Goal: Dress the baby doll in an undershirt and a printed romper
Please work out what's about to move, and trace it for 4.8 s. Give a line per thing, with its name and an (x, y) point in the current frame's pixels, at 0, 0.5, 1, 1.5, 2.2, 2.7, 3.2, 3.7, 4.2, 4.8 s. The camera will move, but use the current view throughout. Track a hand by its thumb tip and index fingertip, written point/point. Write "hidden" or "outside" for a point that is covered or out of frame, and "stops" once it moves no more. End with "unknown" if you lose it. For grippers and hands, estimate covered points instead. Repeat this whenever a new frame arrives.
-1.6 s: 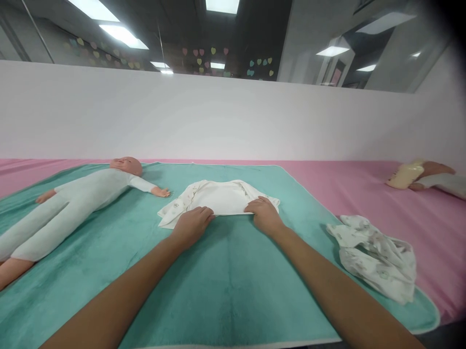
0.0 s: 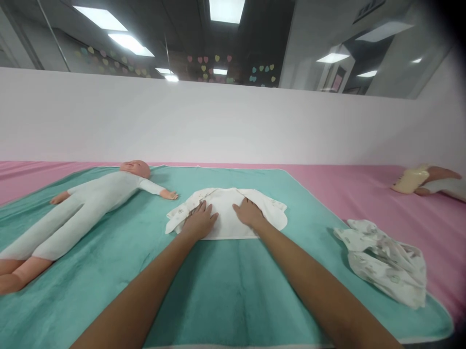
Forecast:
right hand: (234, 205)/(245, 199) (238, 201)/(244, 201) (234, 202)/(235, 199) (233, 199)/(240, 186) (232, 199)/(233, 199) (226, 198)/(231, 191) (226, 198)/(233, 190) (227, 209)/(233, 200) (238, 245)/(233, 225) (258, 236)/(252, 238)

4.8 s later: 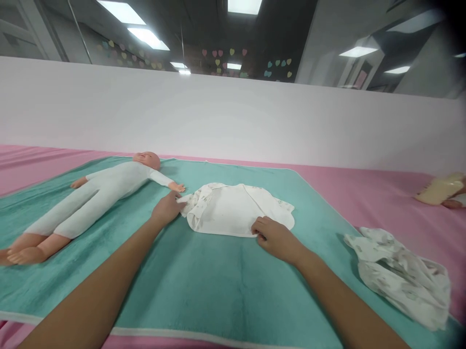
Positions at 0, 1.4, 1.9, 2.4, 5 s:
white printed baby shirt: (234, 209) (234, 209) (232, 210) (233, 209) (255, 214)
baby doll with white cloth body: (118, 184) (118, 184) (118, 184) (118, 184) (158, 160)
left hand: (187, 203)/(181, 201) (194, 206)/(198, 201) (196, 204)/(196, 198) (177, 191)/(174, 190) unknown
right hand: (263, 235)/(256, 237) (287, 204)/(295, 213) (299, 196)/(298, 199) (281, 202)/(281, 193) (177, 142)/(185, 144)

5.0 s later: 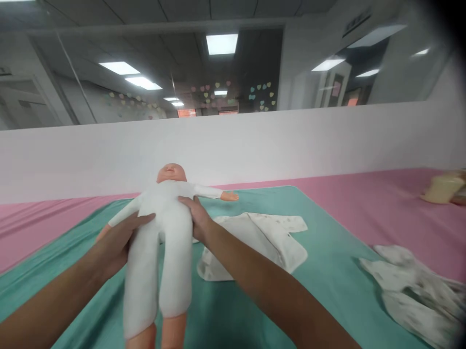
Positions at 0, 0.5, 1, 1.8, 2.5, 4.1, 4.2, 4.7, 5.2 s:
white printed baby shirt: (258, 240) (258, 240) (258, 240) (226, 241) (216, 236) (208, 243) (209, 242) (216, 234) (224, 222)
baby doll with white cloth body: (165, 213) (254, 231) (254, 229) (271, 226) (248, 241) (239, 237) (238, 236) (239, 237) (243, 239)
right hand: (181, 198)/(188, 193) (271, 223)/(264, 216) (271, 224)/(270, 219) (287, 223)/(283, 220) (263, 234)/(263, 228) (255, 233)/(252, 228) stops

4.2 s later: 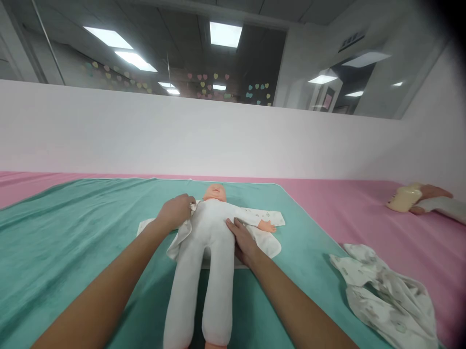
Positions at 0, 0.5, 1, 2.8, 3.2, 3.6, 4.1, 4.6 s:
white printed baby shirt: (183, 234) (187, 227) (198, 215) (192, 247) (188, 222) (191, 219) (203, 218) (242, 239)
baby doll with white cloth body: (211, 225) (208, 227) (212, 230) hidden (208, 240) (212, 240) (216, 233) (217, 232)
left hand: (188, 209)/(194, 208) (204, 197)/(197, 208) (213, 235)/(197, 234) (223, 218)/(227, 220) (229, 226)/(232, 214) (232, 230)/(239, 214) (251, 226)/(253, 220) (242, 214)/(247, 208)

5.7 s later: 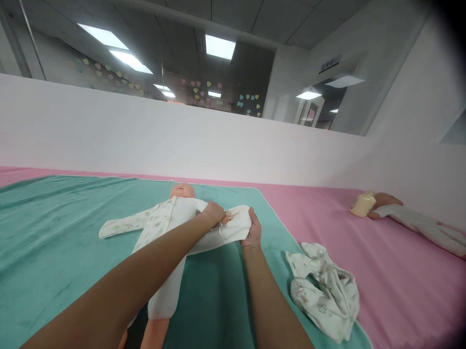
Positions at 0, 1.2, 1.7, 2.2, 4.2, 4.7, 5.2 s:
white printed baby shirt: (211, 236) (175, 218) (199, 219) (196, 230) (169, 227) (167, 227) (164, 229)
baby doll with white cloth body: (173, 221) (175, 222) (172, 231) stops
left hand: (219, 219)/(218, 220) (209, 233)/(207, 234) unknown
right hand: (250, 209)/(245, 209) (202, 238)/(211, 230) (192, 236)/(192, 226) (161, 266)/(147, 257) (183, 265)/(184, 243) (195, 255)/(195, 260) (182, 265)/(202, 269)

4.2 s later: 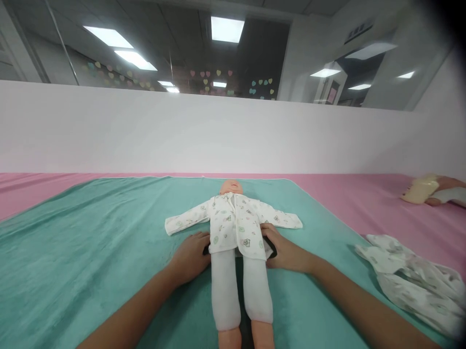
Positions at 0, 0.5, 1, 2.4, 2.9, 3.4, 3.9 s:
white printed baby shirt: (236, 223) (236, 223) (238, 226) (239, 221) (235, 229) (241, 223) (252, 209)
baby doll with white cloth body: (235, 226) (235, 226) (235, 226) (235, 226) (235, 226) (236, 226) (249, 213)
left hand: (215, 252)/(221, 248) (200, 236)/(199, 243) (200, 239)/(196, 239) (228, 257)/(236, 256) (211, 228)/(209, 230) (231, 232)/(228, 222) (245, 216)/(231, 208)
right hand: (265, 262)/(257, 239) (271, 251)/(273, 257) (272, 263)/(290, 266) (253, 272)/(242, 248) (268, 228)/(266, 234) (262, 244)/(261, 215) (278, 216)/(272, 204)

